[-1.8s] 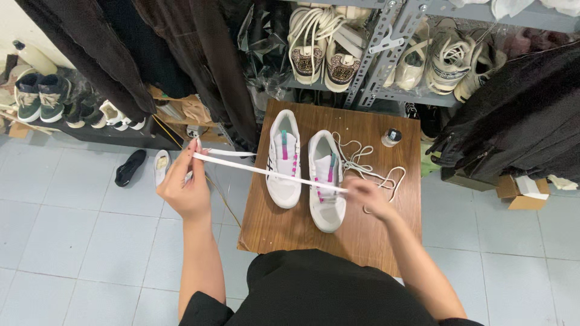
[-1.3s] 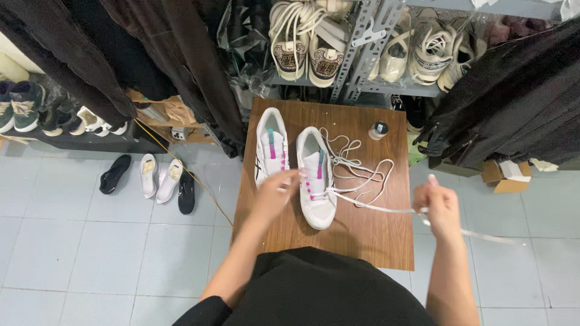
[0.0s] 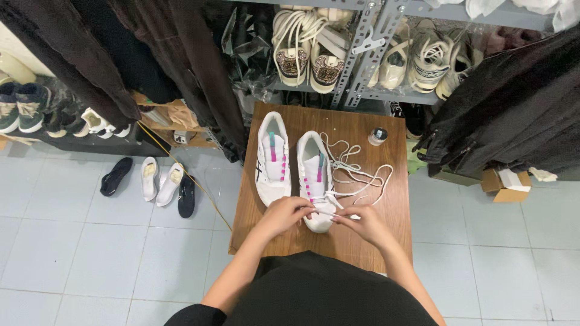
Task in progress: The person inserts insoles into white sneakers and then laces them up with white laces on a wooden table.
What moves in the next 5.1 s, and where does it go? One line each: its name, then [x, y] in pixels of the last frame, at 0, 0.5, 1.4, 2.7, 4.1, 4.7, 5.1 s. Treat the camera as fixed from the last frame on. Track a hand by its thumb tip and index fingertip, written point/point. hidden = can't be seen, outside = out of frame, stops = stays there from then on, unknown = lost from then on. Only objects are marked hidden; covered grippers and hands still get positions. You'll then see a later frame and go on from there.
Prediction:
white flat shoelace: [337, 204] [333, 201] [352, 203] [348, 206] [354, 206] [335, 189] [327, 182]
left hand: [313, 211]/[313, 211] [313, 204]/[309, 202] [306, 188]/[303, 195] [306, 187]/[304, 196] [308, 181]/[305, 191] [313, 187]/[306, 191] [321, 189]/[324, 182]
right hand: [335, 221]/[335, 216] [327, 214]/[323, 210] [316, 202]/[318, 200] [315, 200]/[317, 201] [304, 196]/[311, 193] [349, 147]/[347, 147] [338, 152]/[333, 152]

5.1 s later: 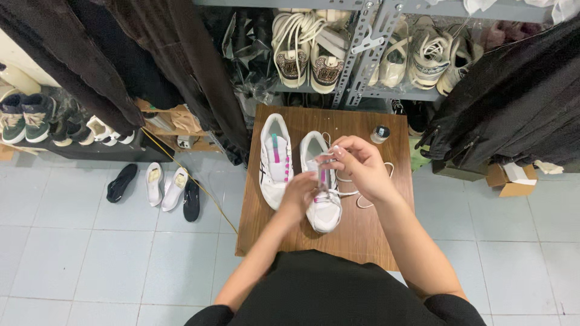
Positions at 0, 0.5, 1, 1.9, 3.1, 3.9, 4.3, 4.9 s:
white flat shoelace: [328, 181] [322, 210] [252, 167] [306, 186] [325, 199] [318, 203] [321, 188] [378, 179]
left hand: [322, 188]/[325, 182] [292, 178]/[298, 182] [169, 127]/[177, 126] [299, 187]/[299, 177] [318, 211]/[314, 215] [300, 188]/[306, 190] [210, 166]/[217, 167] [327, 195]/[330, 177]
right hand: [338, 151]/[333, 151] [331, 218]/[337, 220] [333, 213]/[321, 207] [319, 193]/[321, 192] [342, 197]/[336, 204] [321, 218]/[319, 223] [392, 174]/[390, 177] [452, 166]/[447, 156]

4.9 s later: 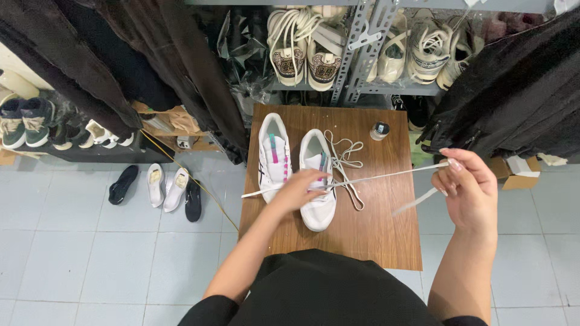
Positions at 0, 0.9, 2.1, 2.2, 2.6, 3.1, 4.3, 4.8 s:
white flat shoelace: [376, 177] [378, 187] [300, 201] [300, 201] [320, 196] [328, 198] stops
left hand: [325, 194]/[328, 176] [305, 186]/[311, 188] [247, 211]/[250, 219] [251, 213]/[249, 216] [313, 193]/[316, 185] [324, 192]/[326, 187] stops
right hand: [452, 164]/[446, 154] [473, 192]/[463, 209] [352, 190]/[351, 186] [346, 191]/[346, 188] [337, 191]/[340, 187] [334, 192]/[336, 186] [334, 188]/[334, 185] [334, 187]/[338, 176]

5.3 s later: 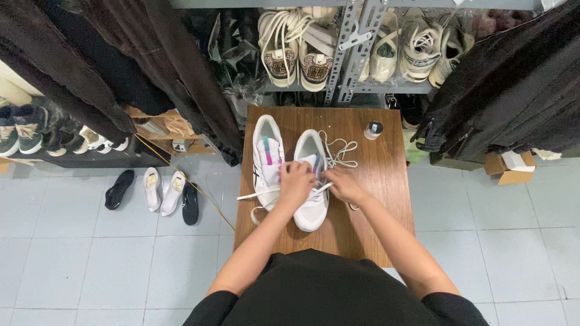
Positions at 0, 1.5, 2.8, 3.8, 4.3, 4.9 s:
white flat shoelace: [322, 188] [250, 176] [336, 184] [279, 183] [305, 179] [333, 191]
left hand: [313, 184]/[311, 182] [104, 177]/[111, 176] [296, 196]/[291, 192] [230, 168]/[223, 176] [240, 177]/[240, 181] [260, 185]/[260, 187]
right hand: [330, 184]/[324, 177] [332, 187]/[329, 175] [424, 160]/[418, 153] [314, 193]/[314, 188] [369, 180]/[371, 183] [410, 182]/[414, 199]

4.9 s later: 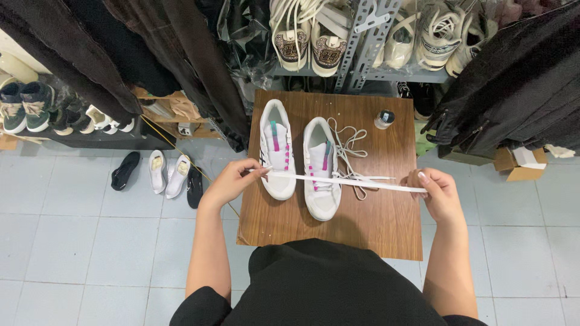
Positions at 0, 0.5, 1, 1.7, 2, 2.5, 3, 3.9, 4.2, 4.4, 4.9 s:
white flat shoelace: [340, 181] [342, 190] [338, 189] [353, 184] [351, 184] [350, 184] [350, 183] [352, 185] [345, 174] [372, 133] [380, 160]
left hand: [265, 172]/[265, 175] [307, 209]/[309, 206] [313, 207]/[315, 201] [315, 164]/[302, 171] [306, 163]/[300, 172] [306, 162]/[302, 171] [306, 162]/[302, 171] [306, 164]/[302, 171] stops
right hand: [419, 175]/[422, 192] [358, 212]/[360, 188] [325, 216]/[322, 213] [323, 185]/[325, 182] [319, 189]/[321, 182] [314, 184]/[319, 184] [313, 184]/[318, 184] [308, 173]/[311, 173] [373, 109]/[371, 109] [519, 61]/[513, 60] [476, 95]/[489, 78]

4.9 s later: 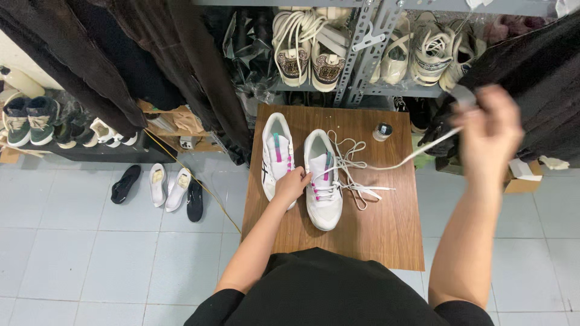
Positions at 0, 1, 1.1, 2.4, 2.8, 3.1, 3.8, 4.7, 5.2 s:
white flat shoelace: [381, 168] [351, 188] [352, 192] [361, 182] [355, 183] [325, 196] [306, 203] [332, 192] [298, 162]
left hand: [312, 175]/[303, 180] [328, 182]/[330, 170] [337, 191]/[341, 177] [336, 192]/[341, 179] [307, 183]/[308, 187] [277, 201]/[274, 209] [268, 222]/[264, 223] [330, 185]/[332, 180] [234, 142]/[236, 147]
right hand: [469, 108]/[481, 92] [330, 218]/[332, 223] [327, 240]/[332, 244] [436, 174]/[436, 186] [405, 182]/[402, 187] [370, 180]/[365, 178] [344, 182]/[343, 180] [341, 180]/[343, 172] [342, 181]/[338, 172]

